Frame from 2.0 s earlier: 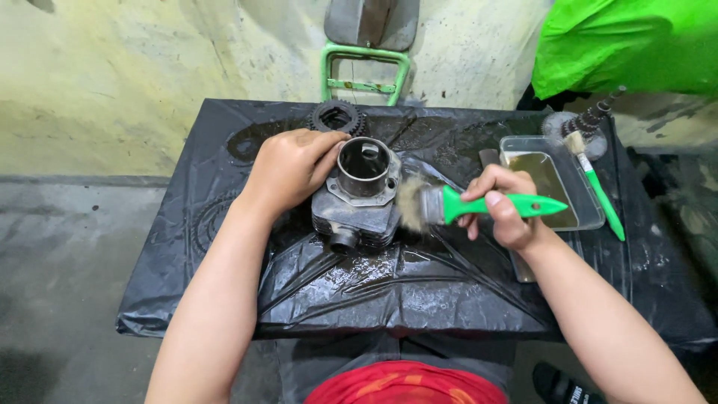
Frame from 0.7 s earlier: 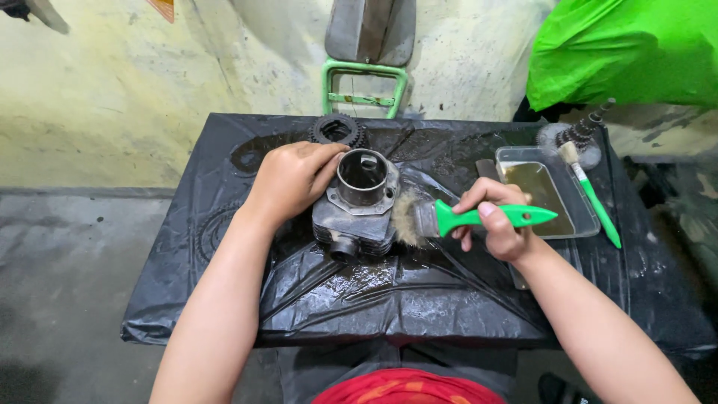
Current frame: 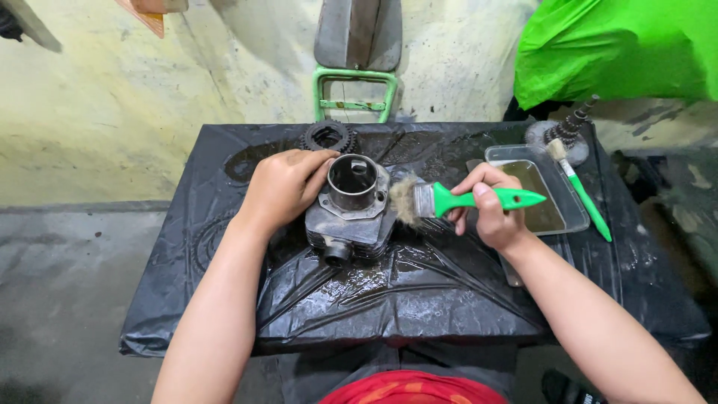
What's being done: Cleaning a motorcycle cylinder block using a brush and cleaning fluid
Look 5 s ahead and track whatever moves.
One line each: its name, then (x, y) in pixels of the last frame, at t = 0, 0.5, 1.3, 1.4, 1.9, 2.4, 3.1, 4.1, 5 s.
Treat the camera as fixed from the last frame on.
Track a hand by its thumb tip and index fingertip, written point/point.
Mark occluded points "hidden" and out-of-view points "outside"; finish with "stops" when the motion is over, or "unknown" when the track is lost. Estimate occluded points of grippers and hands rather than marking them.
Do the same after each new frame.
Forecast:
wide green-handled paintbrush: (455, 200) (449, 218) (450, 214) (445, 227) (451, 213) (450, 209) (447, 217) (452, 198) (449, 215)
right hand: (475, 185)/(454, 195) (466, 205)/(448, 215) (467, 202)/(452, 211) (463, 212)/(446, 223) (473, 197)/(455, 209) (471, 193)/(454, 206) (464, 201)/(450, 216) (470, 188)/(453, 199) (467, 201)/(453, 213)

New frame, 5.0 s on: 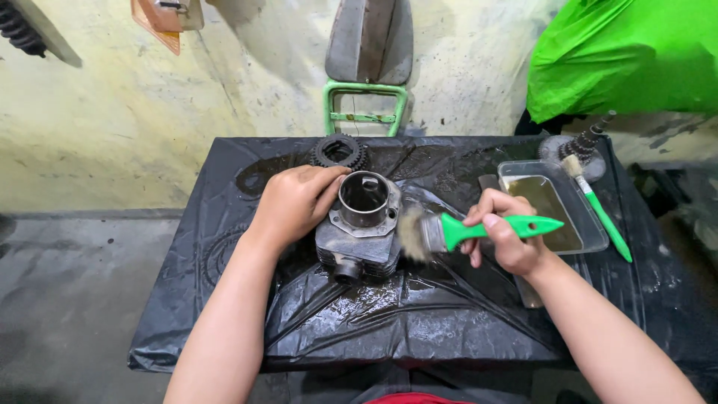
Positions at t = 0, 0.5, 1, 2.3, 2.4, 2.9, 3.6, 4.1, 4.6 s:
wide green-handled paintbrush: (463, 231) (462, 233) (469, 226) (469, 217) (463, 234) (462, 248) (461, 242) (459, 243) (465, 232)
right hand: (482, 218)/(467, 229) (483, 217)/(466, 231) (494, 211)/(473, 222) (492, 203)/(474, 215) (482, 222)/(466, 232) (485, 230)/(468, 242) (480, 224)/(463, 236) (477, 225)/(464, 239) (488, 214)/(472, 227)

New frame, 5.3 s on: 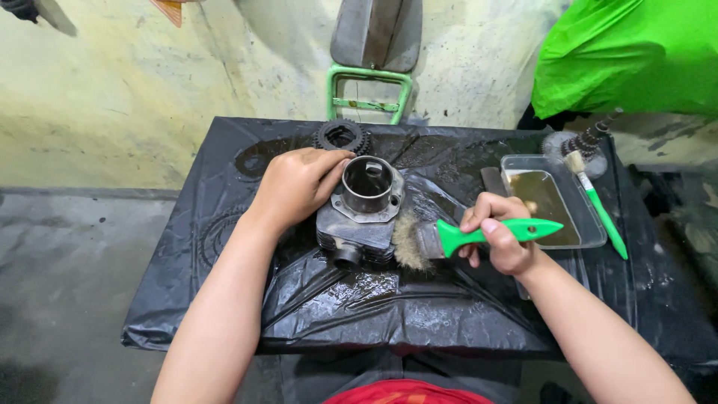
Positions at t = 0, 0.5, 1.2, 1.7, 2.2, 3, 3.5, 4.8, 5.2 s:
wide green-handled paintbrush: (460, 237) (462, 232) (458, 240) (465, 226) (471, 212) (471, 214) (459, 233) stops
right hand: (480, 222)/(465, 234) (485, 215)/(469, 229) (481, 223)/(463, 235) (489, 208)/(470, 222) (496, 194)/(476, 209) (497, 196)/(474, 210) (482, 215)/(463, 230) (485, 211)/(466, 227) (488, 211)/(469, 226)

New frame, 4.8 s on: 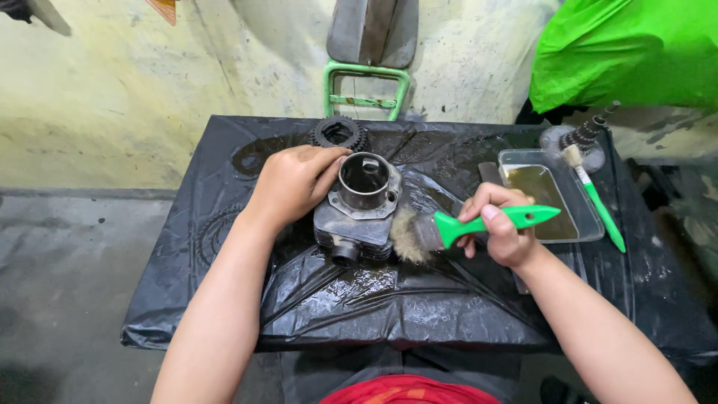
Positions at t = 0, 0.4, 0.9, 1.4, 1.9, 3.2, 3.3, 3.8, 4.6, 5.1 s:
wide green-handled paintbrush: (459, 227) (460, 225) (467, 211) (459, 226) (454, 233) (466, 214) (462, 222) (454, 233) (455, 235) (465, 214)
right hand: (482, 206)/(464, 223) (485, 206)/(467, 222) (490, 191)/(471, 208) (480, 210)/(464, 223) (475, 219)/(458, 229) (488, 197)/(471, 210) (480, 204)/(465, 218) (472, 215)/(456, 229) (474, 218)/(457, 230) (486, 198)/(467, 211)

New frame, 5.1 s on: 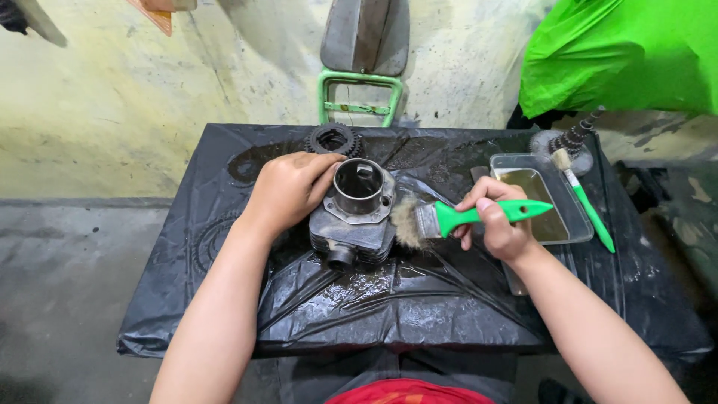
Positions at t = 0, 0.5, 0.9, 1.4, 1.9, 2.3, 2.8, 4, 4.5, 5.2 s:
wide green-handled paintbrush: (458, 218) (456, 223) (454, 222) (447, 241) (453, 225) (454, 221) (461, 213) (458, 214) (449, 231) (454, 225)
right hand: (477, 201)/(460, 214) (472, 208)/(458, 220) (472, 203)/(456, 218) (463, 222)/(449, 236) (472, 206)/(456, 220) (475, 201)/(459, 215) (482, 194)/(465, 207) (479, 196)/(462, 210) (465, 214)/(451, 227) (470, 206)/(457, 220)

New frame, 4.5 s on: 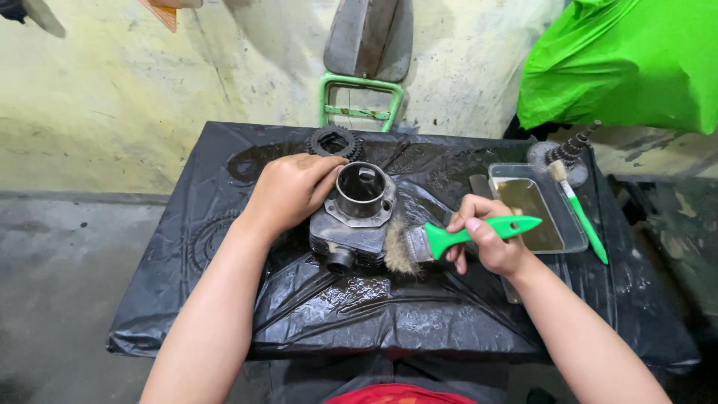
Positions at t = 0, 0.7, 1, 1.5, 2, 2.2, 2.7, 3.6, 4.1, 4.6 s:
wide green-handled paintbrush: (449, 238) (454, 233) (457, 227) (447, 244) (450, 238) (454, 233) (447, 245) (449, 246) (447, 251) (436, 258)
right hand: (465, 222)/(451, 234) (471, 214)/(456, 228) (476, 212)/(462, 224) (462, 229)/(449, 242) (468, 221)/(454, 234) (469, 218)/(455, 230) (461, 232)/(449, 244) (466, 227)/(454, 240) (463, 235)/(450, 248) (446, 238)/(439, 253)

